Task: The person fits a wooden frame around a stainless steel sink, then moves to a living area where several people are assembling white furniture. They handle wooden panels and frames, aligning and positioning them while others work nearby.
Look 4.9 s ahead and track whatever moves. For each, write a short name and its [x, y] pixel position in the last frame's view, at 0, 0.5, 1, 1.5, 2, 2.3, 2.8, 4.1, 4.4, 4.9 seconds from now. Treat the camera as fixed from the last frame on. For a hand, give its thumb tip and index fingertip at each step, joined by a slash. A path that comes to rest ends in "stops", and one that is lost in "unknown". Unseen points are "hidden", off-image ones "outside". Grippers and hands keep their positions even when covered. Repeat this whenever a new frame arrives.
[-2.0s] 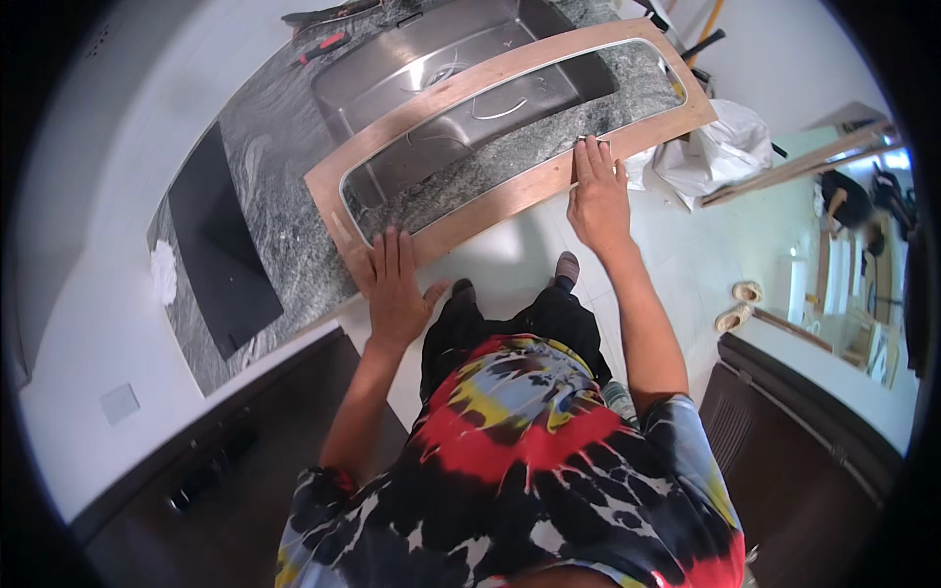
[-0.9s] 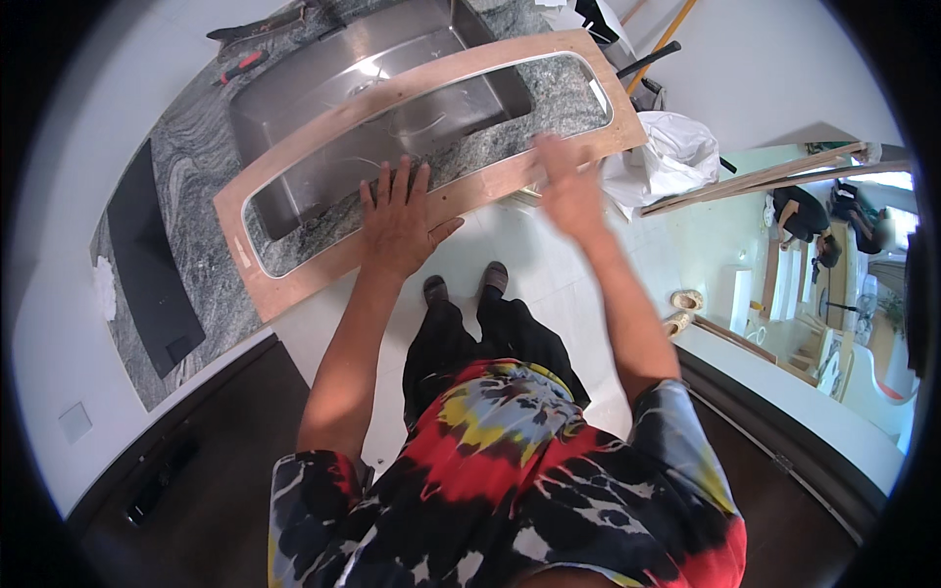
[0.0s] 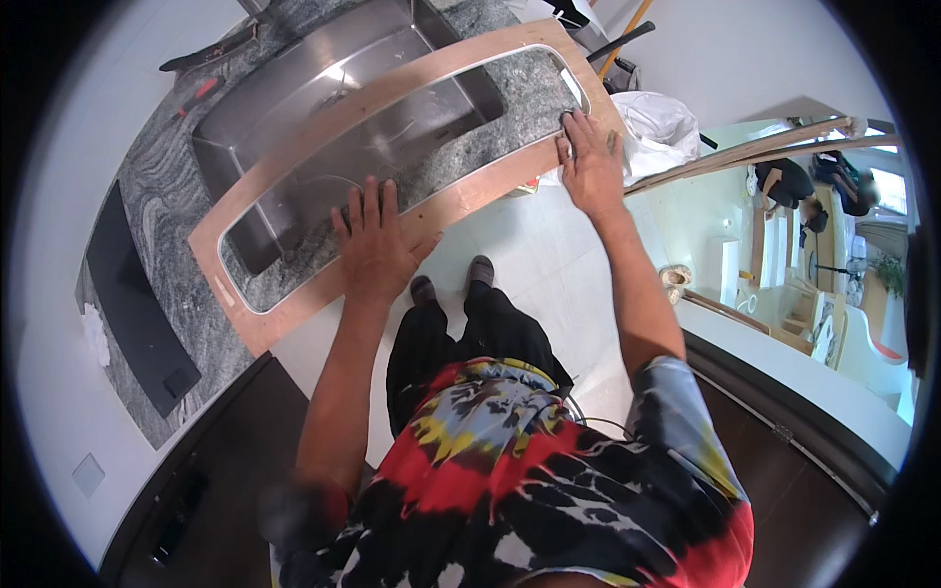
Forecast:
wooden frame with white-edged cutout: [393, 159] [394, 156] [391, 159] [390, 161] [393, 164] [395, 161] [398, 158] [392, 160] [394, 157] [413, 140]
dark gray sandpaper piece: [572, 116] [572, 121] [536, 139] [496, 160] [455, 184] [583, 114] hidden hidden hidden [593, 130]
left hand: [433, 237]/[384, 186] [434, 239]/[387, 187] [436, 237]/[389, 187] [426, 232]/[380, 181] [435, 240]/[387, 190] [435, 240]/[390, 188] [428, 235]/[383, 183] [432, 237]/[387, 182] [424, 241]/[406, 193] [481, 221]/[447, 179]
right hand: [566, 154]/[569, 116] [562, 152]/[568, 118] [531, 163]/[537, 131] [483, 203]/[482, 161] [453, 239]/[448, 191] [573, 154]/[583, 117] [543, 162]/[538, 126] [522, 175]/[532, 139] [555, 153]/[551, 120] [588, 126]/[594, 107]

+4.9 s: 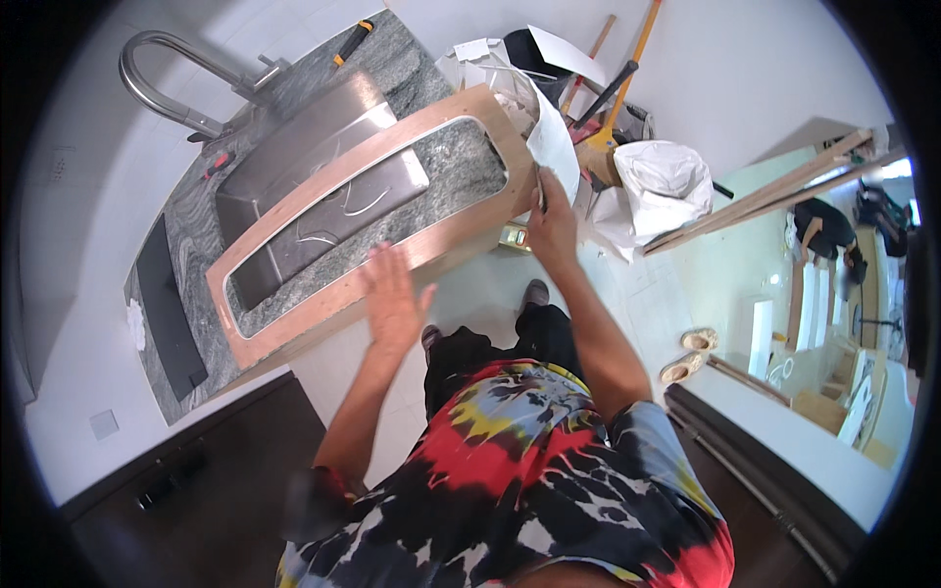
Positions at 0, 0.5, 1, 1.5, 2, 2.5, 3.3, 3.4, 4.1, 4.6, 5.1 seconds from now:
wooden frame with white-edged cutout: [368, 213] [359, 216] [374, 234] [374, 238] [377, 237] [380, 239] [375, 236] stops
dark gray sandpaper piece: [541, 194] [582, 165] [548, 173] [557, 156] [530, 111] [551, 159] [554, 150] [522, 107] [507, 103] [504, 104] [516, 123]
left hand: [429, 286]/[396, 248] [488, 199]/[470, 177] [444, 114]/[435, 116] [443, 108]/[428, 109] [443, 109]/[433, 109] [437, 106]/[433, 106] [441, 110]/[430, 111] [444, 109]/[433, 111] [446, 115]/[431, 119] [445, 115]/[425, 114] [435, 118]/[427, 118]
right hand: [533, 191]/[544, 169] [593, 173]/[592, 158] [532, 181]/[556, 165] [538, 158]/[562, 142] [516, 124]/[544, 110] [534, 170]/[552, 147] [530, 152]/[553, 133] [507, 118]/[531, 104] [490, 115]/[514, 98] [486, 118]/[515, 97] [492, 133]/[521, 118]

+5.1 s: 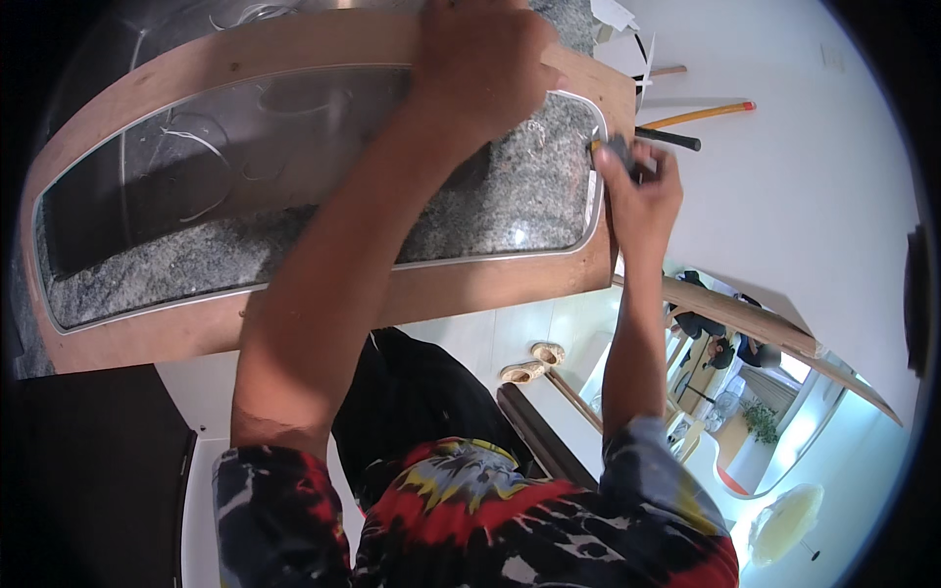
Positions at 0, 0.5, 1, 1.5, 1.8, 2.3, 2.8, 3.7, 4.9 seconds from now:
wooden frame with white-edged cutout: [312, 176] [321, 176] [321, 176] [330, 172] [325, 176] [314, 169] [316, 166] [307, 167] [292, 172]
dark gray sandpaper piece: [620, 157] [613, 159] [610, 211] [619, 198] [599, 238] [593, 261] [572, 265] [544, 281] [585, 102]
left hand: [543, 65]/[525, 51] [559, 92]/[549, 92] [547, 85]/[550, 89] [554, 93]/[553, 87] [550, 93]/[553, 83] [547, 99]/[556, 92] [542, 91]/[553, 89] [547, 93]/[550, 94] [412, 254]/[385, 207]
right hand: [589, 145]/[621, 148] [586, 167]/[627, 164] [590, 201]/[616, 208] [595, 195]/[633, 203] [577, 234]/[609, 244] [574, 235]/[608, 264] [557, 246]/[588, 280] [533, 259]/[566, 290] [569, 140]/[561, 101]

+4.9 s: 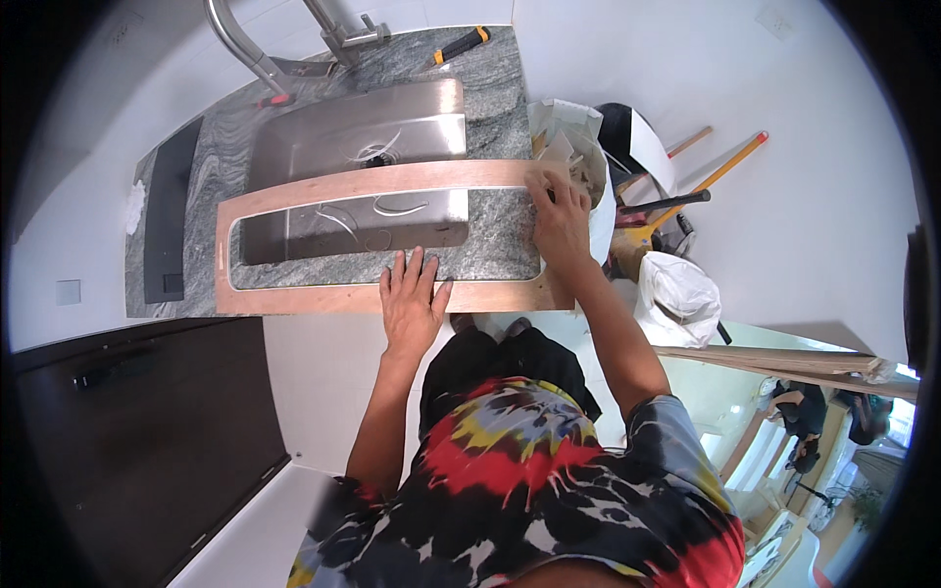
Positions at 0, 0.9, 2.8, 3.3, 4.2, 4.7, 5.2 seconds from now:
dark gray sandpaper piece: [547, 182] [534, 179] [528, 177] [502, 169] [486, 177] [536, 196] [517, 240]
left hand: [448, 285]/[433, 258] [451, 238]/[407, 248] unknown
right hand: [544, 211]/[529, 187] [528, 186]/[536, 160] [521, 191]/[521, 168] [498, 186]/[496, 160] [487, 197]/[485, 167] [538, 216]/[546, 183] [533, 266]/[549, 248]

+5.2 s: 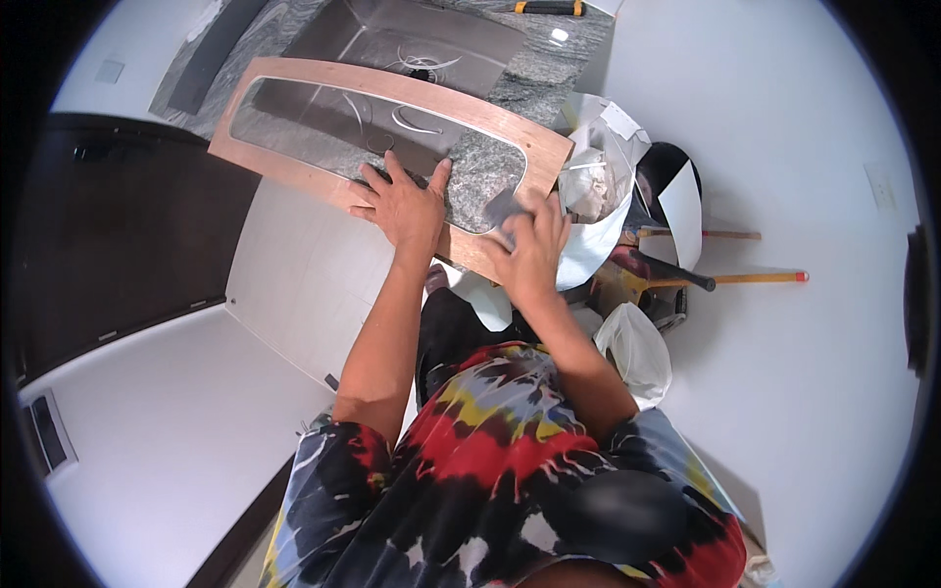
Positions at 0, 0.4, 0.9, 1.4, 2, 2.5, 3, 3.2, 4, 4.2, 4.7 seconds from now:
wooden frame with white-edged cutout: [379, 143] [388, 138] [383, 128] [383, 126] [379, 139] [377, 287] [459, 488] [488, 489] [542, 577] outside outside
dark gray sandpaper piece: [504, 212] [561, 223] [536, 242] [535, 77] [437, 58] hidden hidden hidden hidden hidden hidden
left hand: [443, 165]/[385, 156] [467, 279]/[481, 238] [475, 278]/[491, 221] [265, 165]/[252, 154] [258, 105]/[246, 105] [194, 81]/[225, 87] [451, 258]/[465, 258] [518, 272]/[513, 273] [598, 438]/[578, 432] [595, 450]/[577, 450] [626, 517]/[609, 513]
right hand: [488, 237]/[512, 230] [531, 228]/[567, 217] [505, 249]/[520, 256] [527, 84]/[573, 65] [553, 202]/[573, 240] [566, 510]/[569, 493] outside outside outside outside outside

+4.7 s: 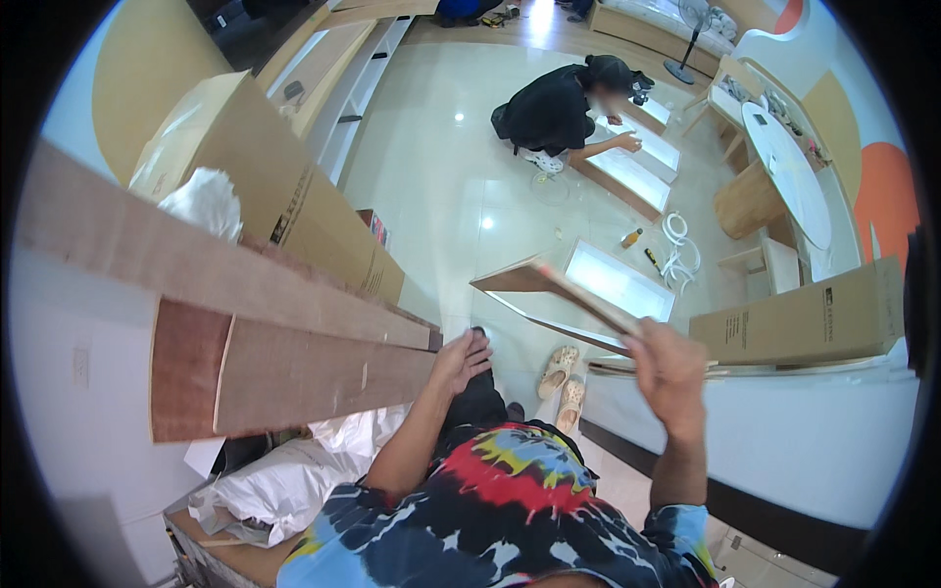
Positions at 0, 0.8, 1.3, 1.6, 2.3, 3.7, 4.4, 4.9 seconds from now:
wooden frame with white-edged cutout: [566, 312] [462, 176] [463, 113] [469, 85] [479, 45] [503, 15] outside outside
left hand: [463, 329]/[482, 339] [435, 158]/[438, 162] [445, 112]/[447, 116] [455, 72]/[457, 79] [468, 35]/[469, 42] [493, 12]/[497, 15] [490, 2]/[493, 5] outside
right hand: [624, 345]/[639, 327] [617, 188]/[616, 193] [467, 82]/[464, 98] [512, 93]/[526, 96] [487, 17]/[484, 30] [533, 4]/[532, 7] outside outside

